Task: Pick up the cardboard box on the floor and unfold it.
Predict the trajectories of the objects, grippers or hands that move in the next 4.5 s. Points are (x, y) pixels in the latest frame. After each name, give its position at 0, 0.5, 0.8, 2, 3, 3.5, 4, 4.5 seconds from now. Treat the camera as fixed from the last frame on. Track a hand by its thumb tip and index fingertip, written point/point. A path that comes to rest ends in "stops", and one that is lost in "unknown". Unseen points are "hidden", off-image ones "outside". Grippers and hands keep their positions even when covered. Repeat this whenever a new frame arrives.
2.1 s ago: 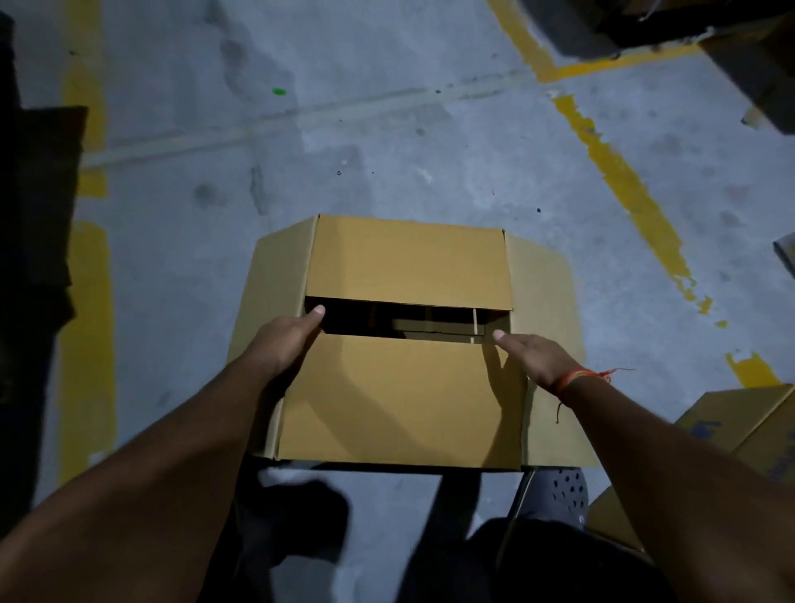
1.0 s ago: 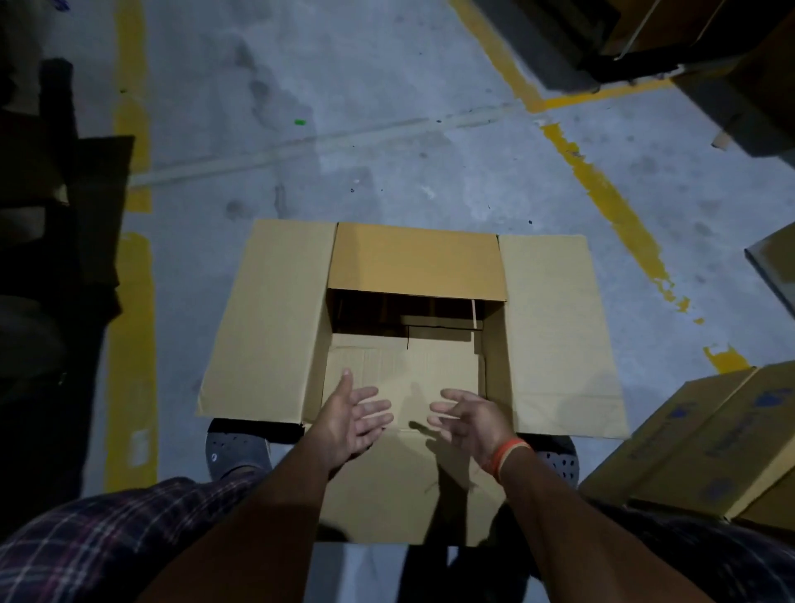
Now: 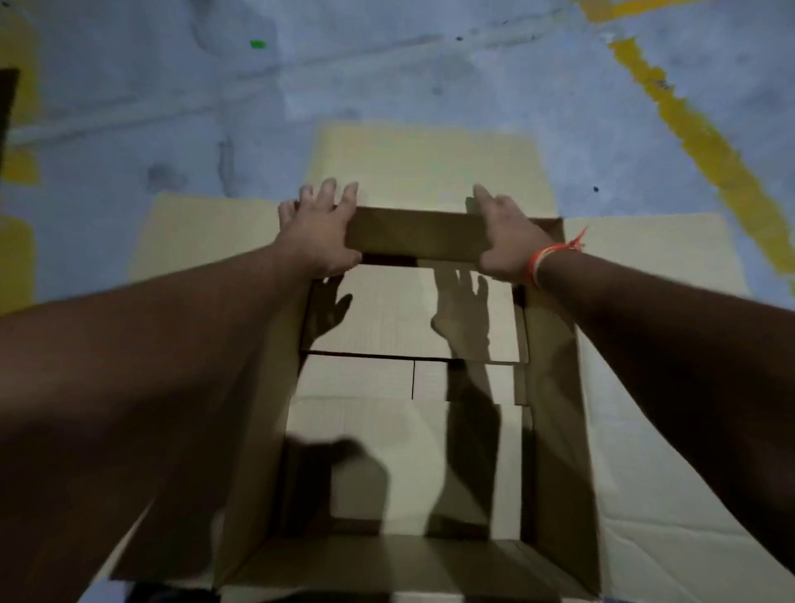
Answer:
brown Flipkart cardboard box: (416, 379) (413, 374) (417, 363) (423, 364) (426, 306) (433, 306) (439, 286) (438, 274)
left hand: (356, 256)/(349, 183) (265, 392)/(270, 296) (253, 400)/(269, 323) (257, 417)/(276, 365) unknown
right hand: (485, 263)/(481, 188) (440, 413)/(434, 328) (392, 500)/(396, 410) (413, 520)/(425, 456) outside outside outside (54, 528)/(126, 391)

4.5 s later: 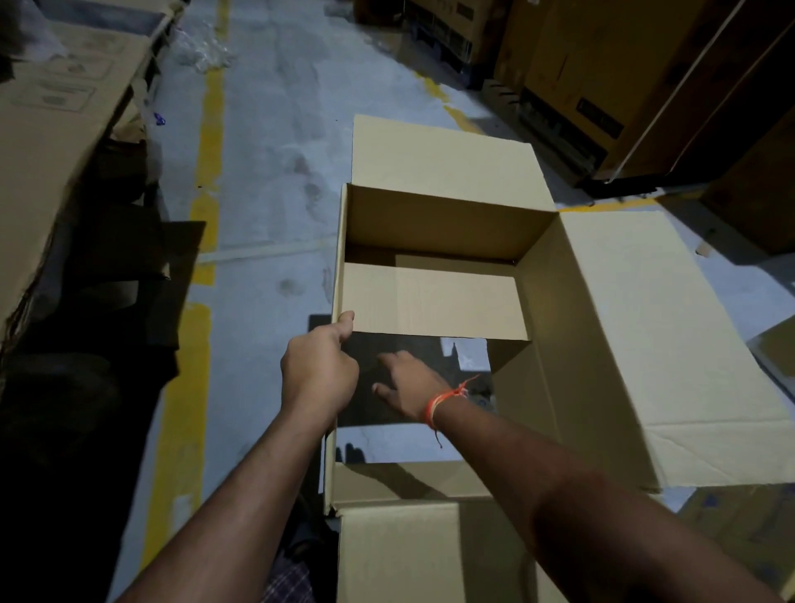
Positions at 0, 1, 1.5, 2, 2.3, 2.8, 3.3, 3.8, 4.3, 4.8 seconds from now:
brown Flipkart cardboard box: (466, 342) (498, 342) (456, 378) (455, 388) (447, 413) (454, 407) (467, 390) (448, 396) stops
left hand: (328, 343)/(321, 293) (346, 345)/(366, 295) (342, 359)/(354, 321) (345, 402)/(343, 360) (335, 467)/(312, 430) (344, 478)/(308, 420) (423, 428)/(395, 387) (407, 428)/(374, 380) (406, 428)/(375, 378) (427, 416)/(415, 354)
right hand: (374, 387)/(381, 357) (391, 298)/(401, 256) (459, 449)/(457, 410) (524, 494)/(523, 487) (519, 515)/(524, 496) (527, 530)/(538, 531) (514, 518)/(527, 505) (489, 551)/(477, 499) (603, 464)/(594, 426) (584, 445)/(576, 426)

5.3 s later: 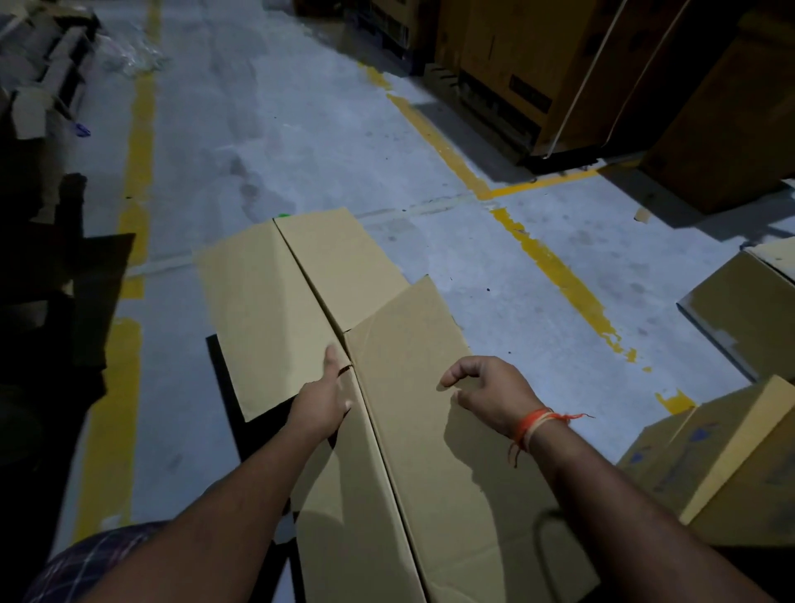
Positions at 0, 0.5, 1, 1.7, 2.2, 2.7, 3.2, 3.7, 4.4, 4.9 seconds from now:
brown Flipkart cardboard box: (366, 385) (357, 394) (359, 390) (327, 402) (347, 358) (308, 410) stops
left hand: (350, 401)/(327, 345) (322, 400)/(247, 383) (258, 381)/(248, 398) (315, 331)/(295, 321) (302, 326)/(291, 293) (253, 397)/(251, 367) (273, 399)/(257, 362) (262, 406)/(258, 366) (255, 408)/(253, 365) (255, 407)/(253, 365)
right hand: (462, 395)/(446, 388) (451, 408)/(434, 400) (454, 405)/(419, 368) (280, 546)/(296, 408) (323, 457)/(345, 390) (374, 428)/(389, 408) (377, 403)/(385, 386) (382, 386)/(394, 365) (376, 394)/(373, 356) (383, 394)/(380, 358)

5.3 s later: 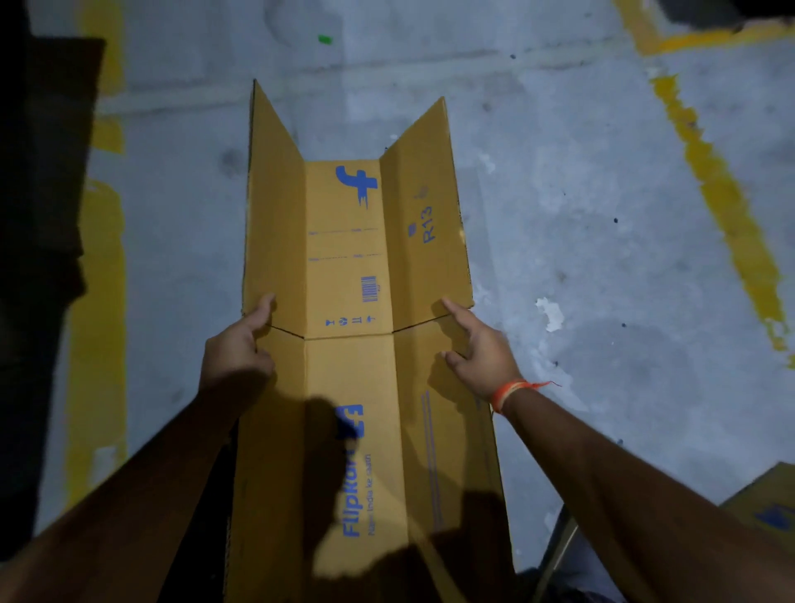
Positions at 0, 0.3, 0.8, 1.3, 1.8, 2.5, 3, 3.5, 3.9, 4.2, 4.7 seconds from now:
brown Flipkart cardboard box: (353, 370) (329, 208) hidden hidden hidden hidden hidden hidden hidden hidden hidden
left hand: (265, 356)/(264, 293) (150, 183)/(172, 80) unknown
right hand: (446, 355)/(447, 297) (511, 209)/(508, 102) unknown

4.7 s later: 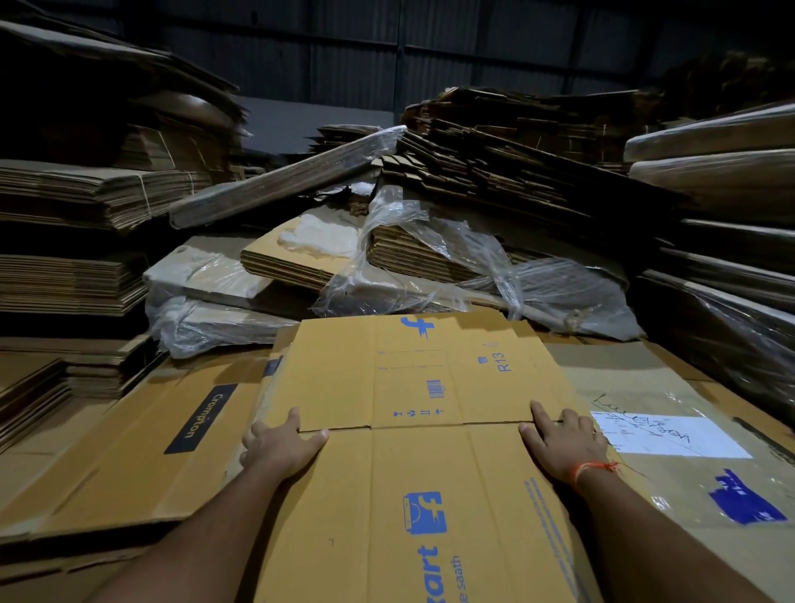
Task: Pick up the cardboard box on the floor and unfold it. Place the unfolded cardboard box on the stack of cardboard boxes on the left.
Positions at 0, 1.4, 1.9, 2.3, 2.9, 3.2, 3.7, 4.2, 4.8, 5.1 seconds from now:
brown Flipkart cardboard box: (420, 455) outside hidden hidden hidden hidden hidden hidden hidden hidden
left hand: (326, 431)/(293, 408) outside unknown
right hand: (526, 421)/(538, 400) outside unknown

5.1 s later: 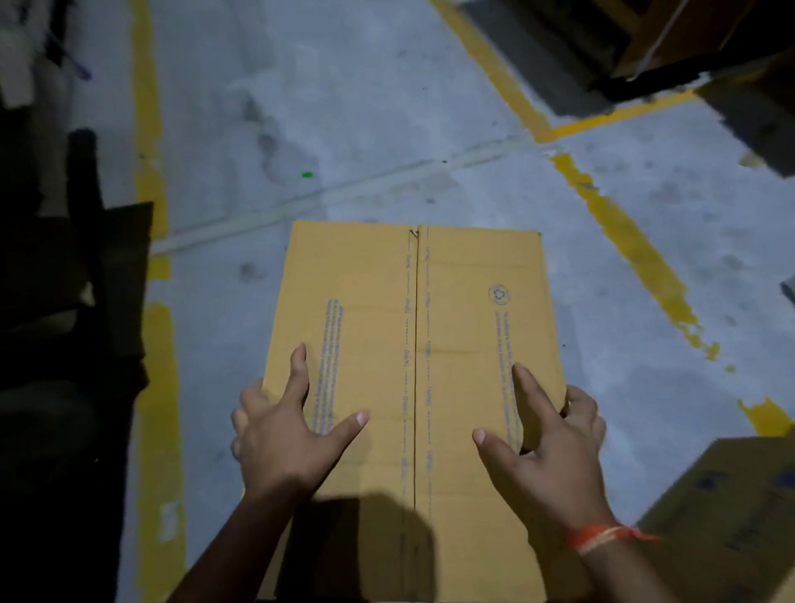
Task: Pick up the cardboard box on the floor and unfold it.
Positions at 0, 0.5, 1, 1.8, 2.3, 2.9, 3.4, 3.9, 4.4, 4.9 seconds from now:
brown Flipkart cardboard box: (416, 410) (392, 454) (399, 448) (398, 429) (461, 431) (400, 390) (353, 431) (367, 453) (414, 418) (417, 408)
left hand: (363, 409)/(291, 340) (317, 495)/(236, 412) (308, 495)/(247, 411) (437, 436)/(404, 366) (377, 438)/(352, 392) (288, 413)/(286, 356) (393, 392)/(382, 336) (438, 423)/(436, 363) (398, 420)/(386, 398) (392, 414)/(382, 399)
right hand: (481, 431)/(523, 362) (458, 525)/(508, 433) (460, 489)/(493, 416) (481, 398)/(493, 356) (547, 472)/(563, 412) (491, 446)/(520, 368) (426, 452)/(435, 400) (438, 487)/(457, 396) (577, 485)/(544, 408) (592, 469)/(576, 415)

